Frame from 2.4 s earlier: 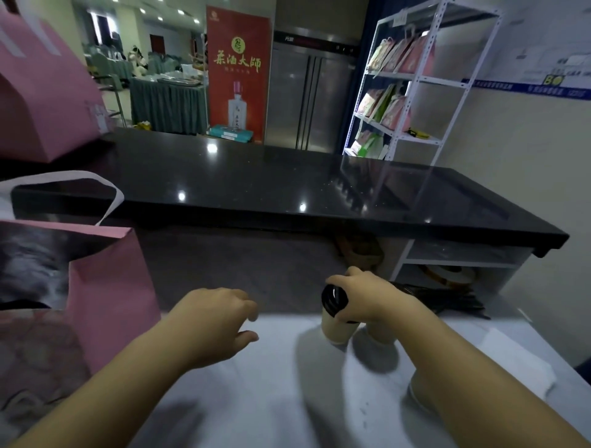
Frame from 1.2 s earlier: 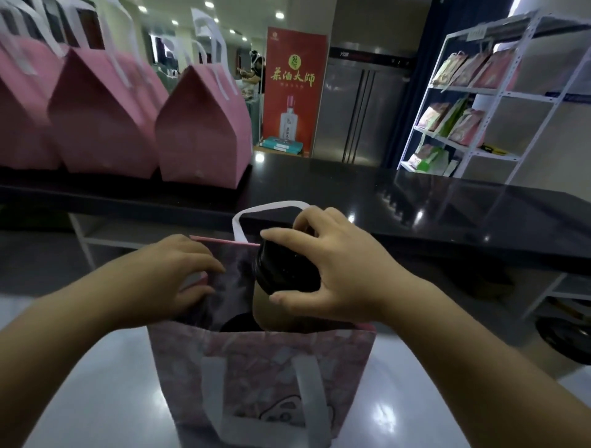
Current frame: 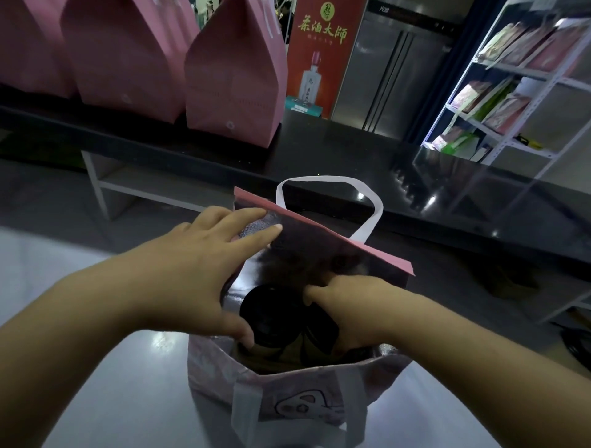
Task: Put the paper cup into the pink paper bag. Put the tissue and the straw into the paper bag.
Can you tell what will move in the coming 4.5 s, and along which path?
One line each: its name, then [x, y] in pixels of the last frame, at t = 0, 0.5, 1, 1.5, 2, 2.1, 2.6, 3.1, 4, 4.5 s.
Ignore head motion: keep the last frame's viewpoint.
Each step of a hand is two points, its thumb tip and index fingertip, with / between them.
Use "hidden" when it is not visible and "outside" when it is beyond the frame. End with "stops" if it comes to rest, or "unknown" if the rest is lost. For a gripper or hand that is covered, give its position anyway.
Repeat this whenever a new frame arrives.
pink cat-print bag with white handles: [295, 346] [294, 348] [287, 337] [295, 317] stops
left hand: [258, 348]/[287, 217] [269, 309]/[284, 200] [288, 281]/[305, 231] outside outside outside outside outside outside outside
right hand: [333, 342]/[302, 296] [329, 333]/[299, 305] [367, 305]/[340, 269] outside outside outside outside outside outside outside

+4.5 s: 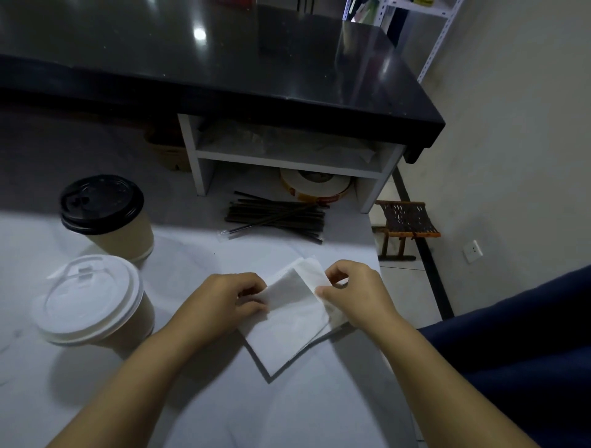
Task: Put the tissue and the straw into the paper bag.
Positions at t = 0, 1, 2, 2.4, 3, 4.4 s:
white tissue: [286, 316] [265, 289] [268, 294] [256, 260] outside hidden
wrapped black straws: [274, 218] [270, 218] [292, 231] [285, 170] outside outside
left hand: [265, 305]/[264, 302] [254, 277]/[255, 253] [258, 279]/[257, 263] [241, 239]/[247, 236] outside unknown
right hand: [317, 288]/[324, 285] [302, 228]/[302, 226] [324, 233]/[328, 235] [333, 194]/[324, 193] outside outside

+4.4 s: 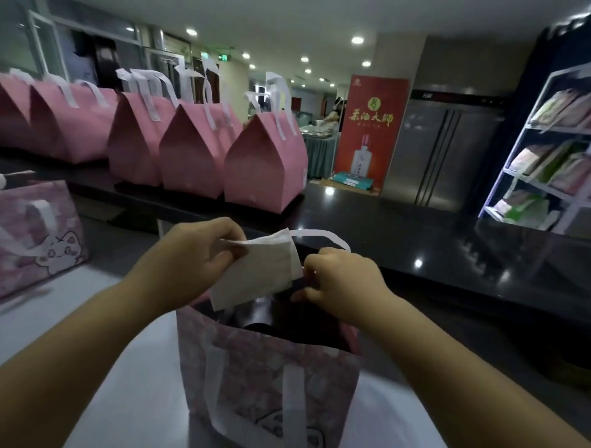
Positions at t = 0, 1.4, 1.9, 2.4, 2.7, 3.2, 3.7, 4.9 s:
pink cat-print bag with white handles: [268, 374] [276, 367] [282, 366] [280, 368] [277, 375] [278, 379] [276, 381] [281, 355]
wrapped black straws: [306, 274] [300, 330] hidden hidden hidden hidden hidden hidden
left hand: [240, 253]/[248, 251] [193, 343]/[230, 275] [229, 307]/[248, 298] [230, 308]/[247, 301] [226, 314]/[236, 289] [220, 335]/[223, 321] [256, 321]/[260, 307] [199, 270]/[223, 265]
right hand: [293, 288]/[305, 270] [280, 365]/[324, 312] [322, 346]/[317, 323] [325, 341]/[316, 317] [330, 335]/[330, 322] [312, 358]/[318, 343] [277, 323]/[292, 313] [356, 316]/[343, 305]

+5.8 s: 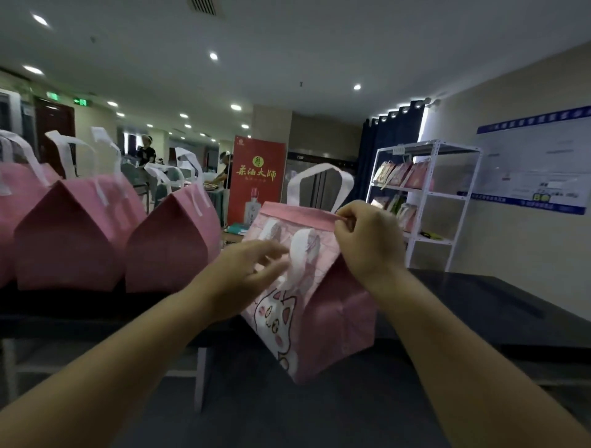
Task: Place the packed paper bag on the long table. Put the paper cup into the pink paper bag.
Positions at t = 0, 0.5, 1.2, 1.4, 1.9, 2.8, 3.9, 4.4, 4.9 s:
pink cat-print bag with white handles: [309, 291] [287, 283] [257, 258] [256, 257] [258, 253] stops
left hand: [294, 261]/[292, 246] [261, 288]/[251, 246] [231, 264]/[230, 243] [232, 262]/[225, 247] [77, 372]/[67, 360] outside outside outside/[140, 441] [207, 437]/[208, 406]
right hand: [345, 216]/[339, 214] [318, 290]/[313, 257] [282, 261]/[280, 245] [279, 243]/[286, 232] [148, 326]/[152, 308] outside [12, 418]/[3, 411] [300, 435]/[293, 431] [349, 441]/[344, 420]

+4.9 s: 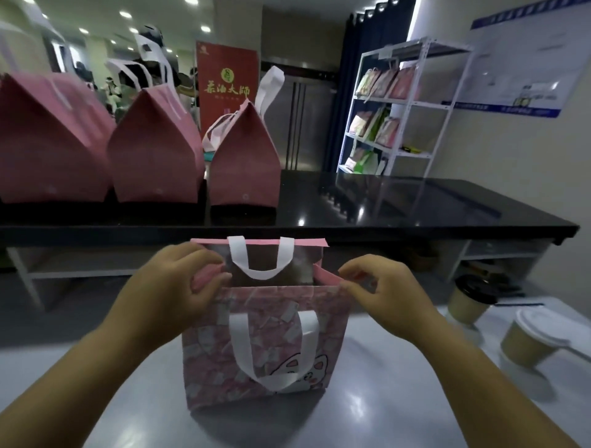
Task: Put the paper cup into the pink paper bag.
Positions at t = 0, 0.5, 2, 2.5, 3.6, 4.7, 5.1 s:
pink cat-print bag with white handles: [263, 328] [259, 326] [259, 326] [259, 332] [270, 345] [267, 343] [241, 318]
paper cup with white lid: [535, 338] [535, 338] [437, 256] [293, 237] [250, 313] [242, 300] [242, 300]
left hand: [227, 288]/[223, 269] [450, 295]/[434, 278] [384, 269]/[370, 265] [233, 276]/[240, 267] [218, 309]/[218, 229] [223, 273]/[225, 242] [339, 256]/[332, 248]
right hand: [340, 285]/[336, 273] [449, 315]/[444, 300] [454, 254]/[440, 219] [298, 230]/[295, 198] [265, 325]/[227, 291] [268, 282]/[246, 271] [380, 270]/[364, 253]

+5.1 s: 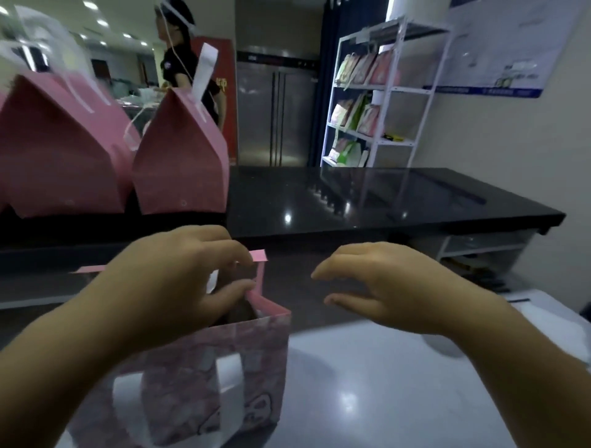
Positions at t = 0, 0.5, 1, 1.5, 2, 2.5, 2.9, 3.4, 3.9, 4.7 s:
pink cat-print bag with white handles: [180, 369] [180, 369] [180, 369] [180, 369] [180, 369] [198, 366] [216, 374] [222, 369] stops
paper cup with black lid: hidden [476, 302] [465, 302] [465, 272] [365, 221] [181, 288] [178, 314] [191, 347] [203, 355] [211, 353]
left hand: [255, 290]/[255, 274] [436, 312]/[422, 300] [430, 318]/[418, 310] [407, 292]/[394, 284] [206, 285]/[205, 279] [125, 323]/[136, 298] [121, 378]/[146, 274] [118, 413]/[136, 273] [126, 400]/[139, 267] [137, 380]/[143, 271]
right hand: [322, 298]/[304, 274] [477, 312]/[468, 298] [447, 300]/[445, 273] [440, 272]/[422, 235] [321, 228]/[297, 174] [184, 310]/[168, 250] [205, 338]/[154, 298] [219, 354]/[163, 330] [221, 355]/[181, 334] [224, 359]/[194, 345]

